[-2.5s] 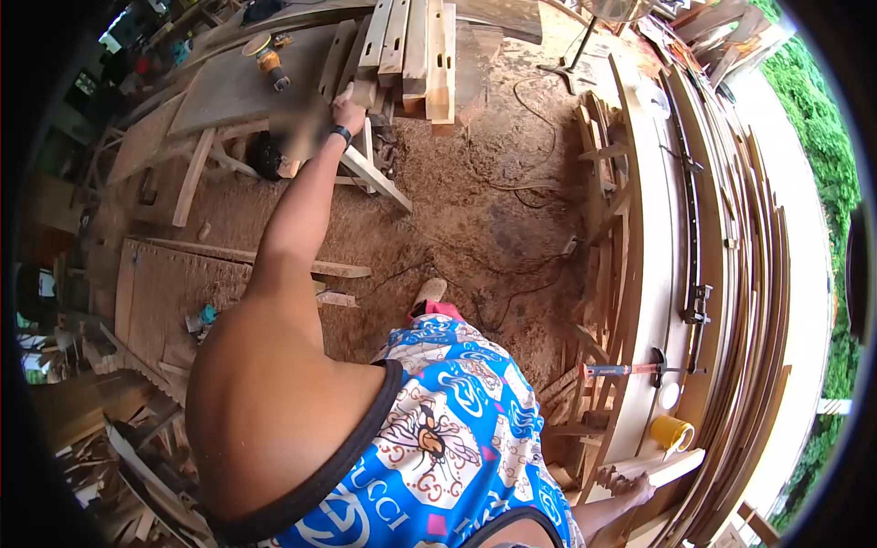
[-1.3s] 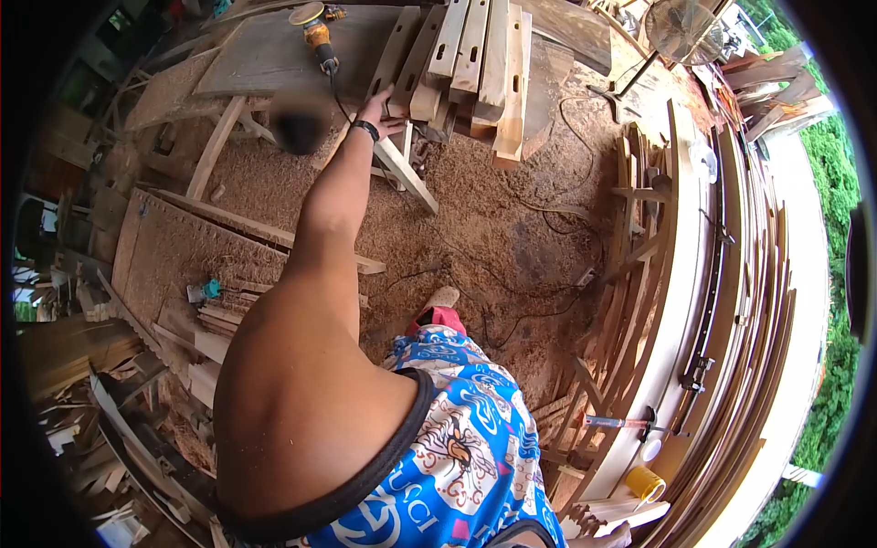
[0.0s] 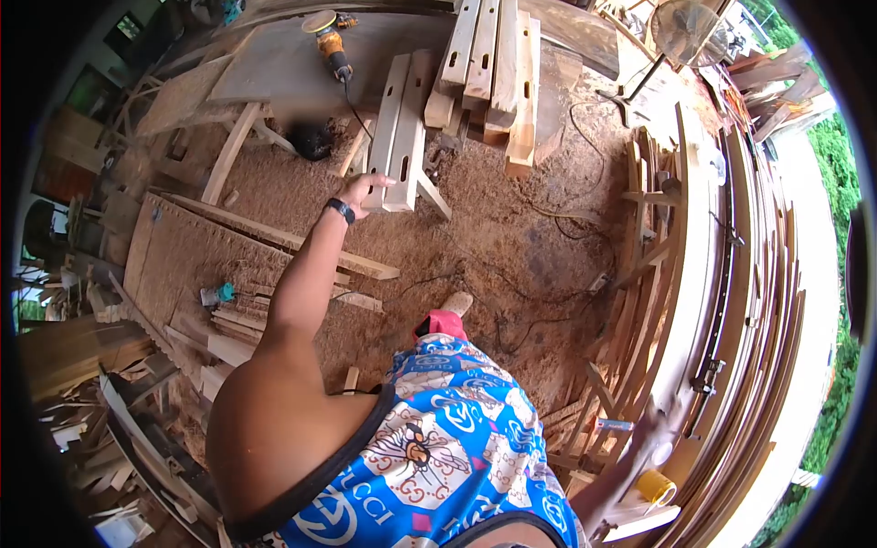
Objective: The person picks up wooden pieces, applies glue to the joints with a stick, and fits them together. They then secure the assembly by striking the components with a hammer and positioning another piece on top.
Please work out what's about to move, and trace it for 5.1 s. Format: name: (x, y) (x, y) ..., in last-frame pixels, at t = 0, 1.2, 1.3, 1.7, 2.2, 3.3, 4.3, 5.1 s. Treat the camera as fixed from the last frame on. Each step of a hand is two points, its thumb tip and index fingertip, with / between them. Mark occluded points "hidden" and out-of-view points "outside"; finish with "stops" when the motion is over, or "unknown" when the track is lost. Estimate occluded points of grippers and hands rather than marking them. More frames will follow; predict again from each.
pale mortised wooden post: (386, 130) (423, 300) (453, 298) (507, 314) (519, 304) (390, 202) (382, 142) (383, 146)
brownish mortised wooden post: (410, 130) (469, 241) (495, 251) (529, 277) (525, 280) (420, 220) (408, 137) (382, 42)
left hand: (389, 178)/(394, 178) (448, 309)/(452, 281) (460, 312)/(465, 286) (489, 320)/(497, 291) (500, 319)/(510, 294) (425, 242)/(425, 220) (392, 147)/(400, 147) (383, 151)/(387, 153)
right hand: (648, 394)/(672, 390) (447, 301)/(450, 262) (457, 305)/(460, 268) (480, 312)/(485, 280) (487, 310)/(498, 279) (444, 273)/(452, 244) (405, 195)/(405, 201) (532, 179)/(525, 178)

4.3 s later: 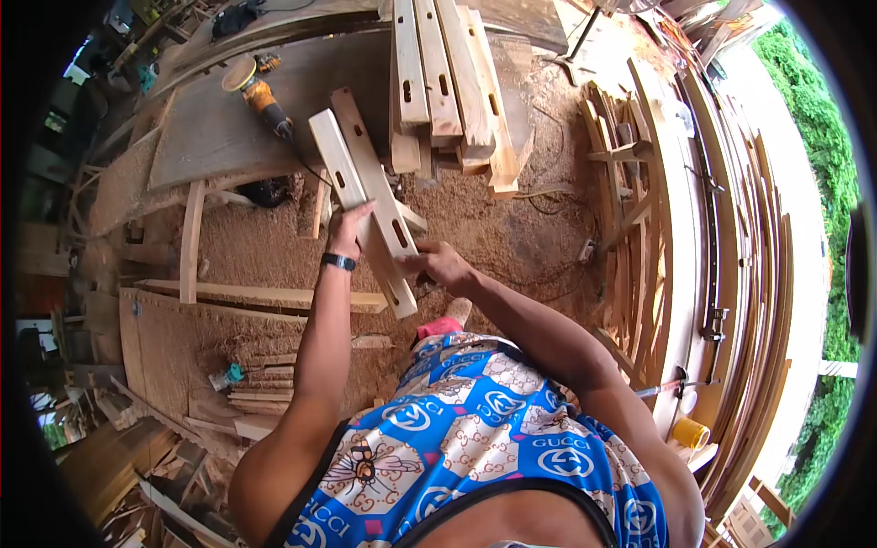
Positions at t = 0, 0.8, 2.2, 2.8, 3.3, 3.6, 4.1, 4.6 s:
pale mortised wooden post: (362, 212) (356, 232) (391, 85) (413, 59) (395, 60) (395, 63) (391, 67) (400, 63)
brownish mortised wooden post: (374, 175) (313, 78) stops
left hand: (366, 199)/(373, 195) (361, 214)/(364, 211) (409, 89)/(380, 76) (442, 69)/(402, 59) (425, 62)/(378, 63) (423, 62)/(382, 72) (424, 66)/(379, 76) (425, 62)/(392, 73)
right hand: (401, 258)/(400, 259) (518, 197)/(510, 196) (571, 101)/(565, 103) outside/(486, 4) (486, 18)/(466, 10) (487, 19)/(466, 8) outside outside

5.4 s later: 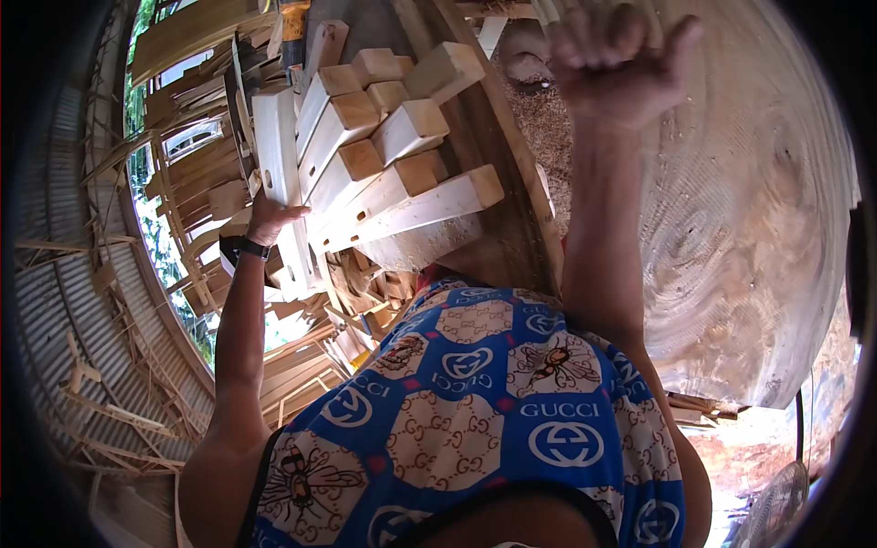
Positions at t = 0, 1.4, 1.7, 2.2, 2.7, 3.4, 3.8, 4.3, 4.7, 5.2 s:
pale mortised wooden post: (281, 189) (278, 183) (277, 181) (276, 178) (273, 182) (276, 179) (275, 178) (275, 177) (281, 181) (274, 235)
pale mortised wooden post: (333, 137) (333, 137) (333, 137) (333, 137) (333, 137) (333, 137) (333, 137) (333, 137) (333, 137) (322, 158)
left hand: (303, 208)/(291, 173) (306, 206)/(295, 172) (304, 208)/(292, 177) (302, 208)/(290, 182) (299, 215)/(290, 186) (303, 209)/(292, 187) (302, 206)/(291, 181) (302, 206)/(289, 176) (300, 213)/(284, 180) (281, 234)/(278, 223)
right hand: (698, 21)/(631, 58) outside/(553, 24) outside/(500, 41) (509, 2)/(480, 47) outside/(450, 23) outside/(490, 4) (557, 2)/(482, 20) outside/(462, 16) (353, 83)/(370, 85) (312, 173)/(327, 116)

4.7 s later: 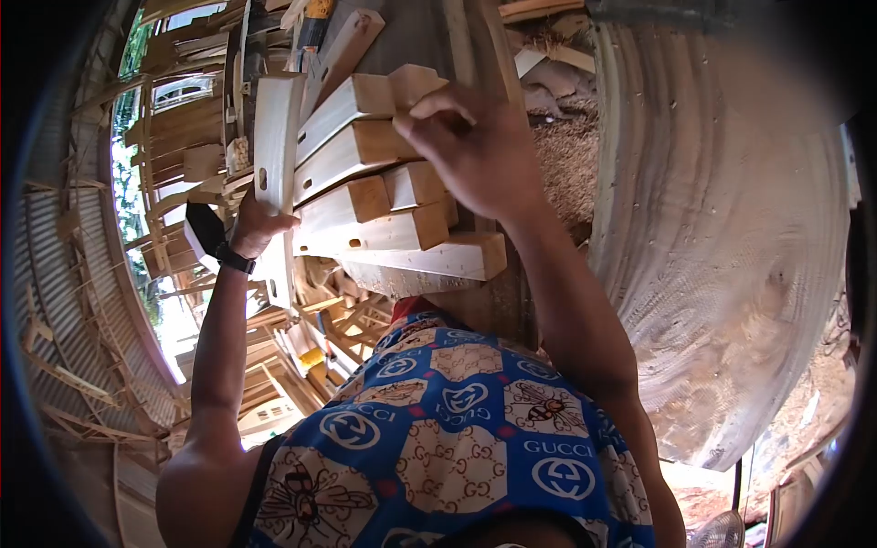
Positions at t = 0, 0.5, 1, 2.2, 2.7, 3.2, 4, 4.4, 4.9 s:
pale mortised wooden post: (275, 181) (253, 229) (235, 248) (237, 267) (254, 244) (234, 262) (262, 345) (287, 368) (288, 354)
yellowish mortised wooden post: (418, 138) (418, 138) (418, 138) (418, 138) (373, 140) (201, 237) (234, 340) (257, 356) (265, 343)
pale mortised wooden post: (340, 156) (313, 175) (274, 207) (264, 191) stops
left hand: (291, 221)/(278, 179) (260, 230)/(258, 216) (241, 257)/(245, 242) (233, 276)/(244, 251) (234, 229)/(252, 214) (222, 264)/(238, 239) (270, 351)/(256, 334) (273, 381)/(269, 351) (280, 357)/(278, 347)
right hand: (409, 120)/(424, 124) (331, 206)/(366, 146) (249, 282)/(269, 231) (348, 152)/(414, 131) (361, 110)/(453, 98) (120, 316)/(105, 289) (223, 345)/(214, 320) (250, 363)/(243, 343) (274, 357)/(267, 348)

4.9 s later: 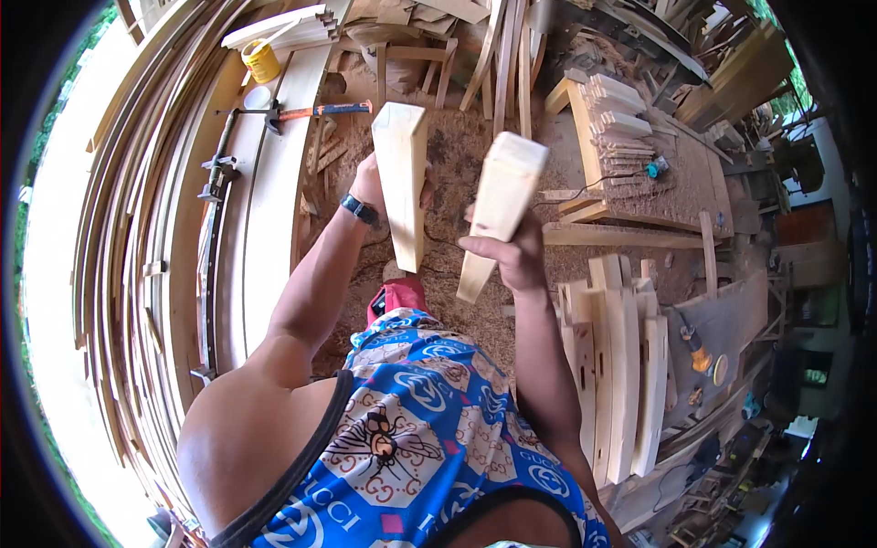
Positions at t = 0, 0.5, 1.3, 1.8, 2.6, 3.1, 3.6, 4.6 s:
pale mortised wooden post: (403, 185) (339, 151) (297, 153) (315, 183) (295, 182) (264, 146) (264, 144) (206, 226)
yellowish mortised wooden post: (499, 212) (405, 160) (348, 161) (346, 193) (321, 193) (290, 156) (254, 152) (230, 170)
left hand: (382, 140)/(422, 161) (315, 137)/(351, 124) (275, 148)/(298, 146) (293, 191)/(303, 183) (275, 157)/(281, 175) (299, 161)/(278, 157) (224, 175)/(204, 147) (183, 236)/(174, 234)
right hand: (470, 243)/(479, 204) (368, 166)/(367, 127) (319, 144)/(295, 123) (330, 172)/(292, 171) (301, 158)/(289, 170) (275, 87)/(256, 108) (246, 79)/(240, 130) (224, 123)/(215, 152)

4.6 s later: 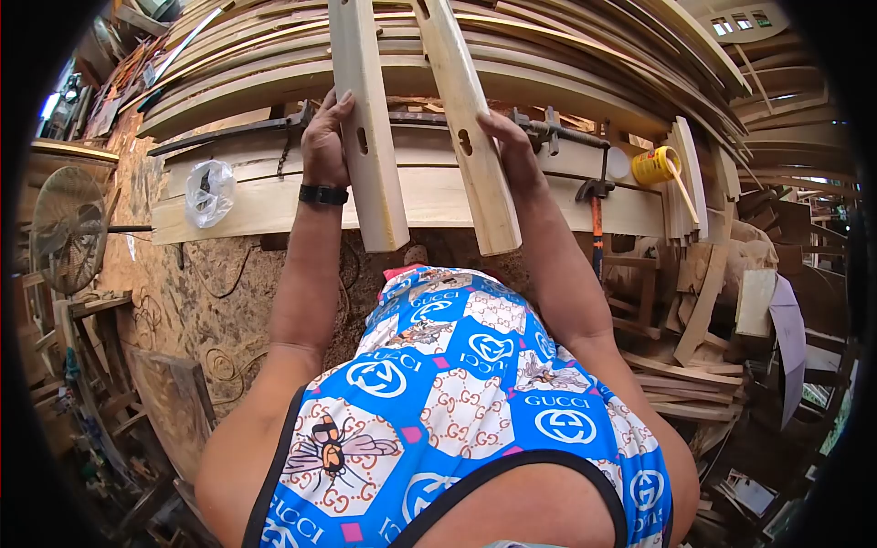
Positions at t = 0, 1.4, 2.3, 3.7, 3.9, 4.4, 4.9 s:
pale mortised wooden post: (364, 116) (420, 125) (425, 115) (441, 179) (423, 194) (404, 183) (407, 182)
yellowish mortised wooden post: (466, 121) (457, 125) (461, 117) (460, 195) (440, 212) (425, 207) (427, 205)
left hand: (345, 92)/(356, 76) (441, 126)/(418, 92) (450, 110)/(412, 82) (434, 216)/(432, 143) (419, 230)/(434, 165) (401, 213)/(426, 157) (404, 212)/(431, 159)
right hand: (484, 115)/(455, 108) (457, 135)/(443, 111) (465, 131)/(477, 95) (505, 187)/(522, 164) (492, 220)/(505, 211) (493, 212)/(499, 204) (464, 233)/(476, 228)

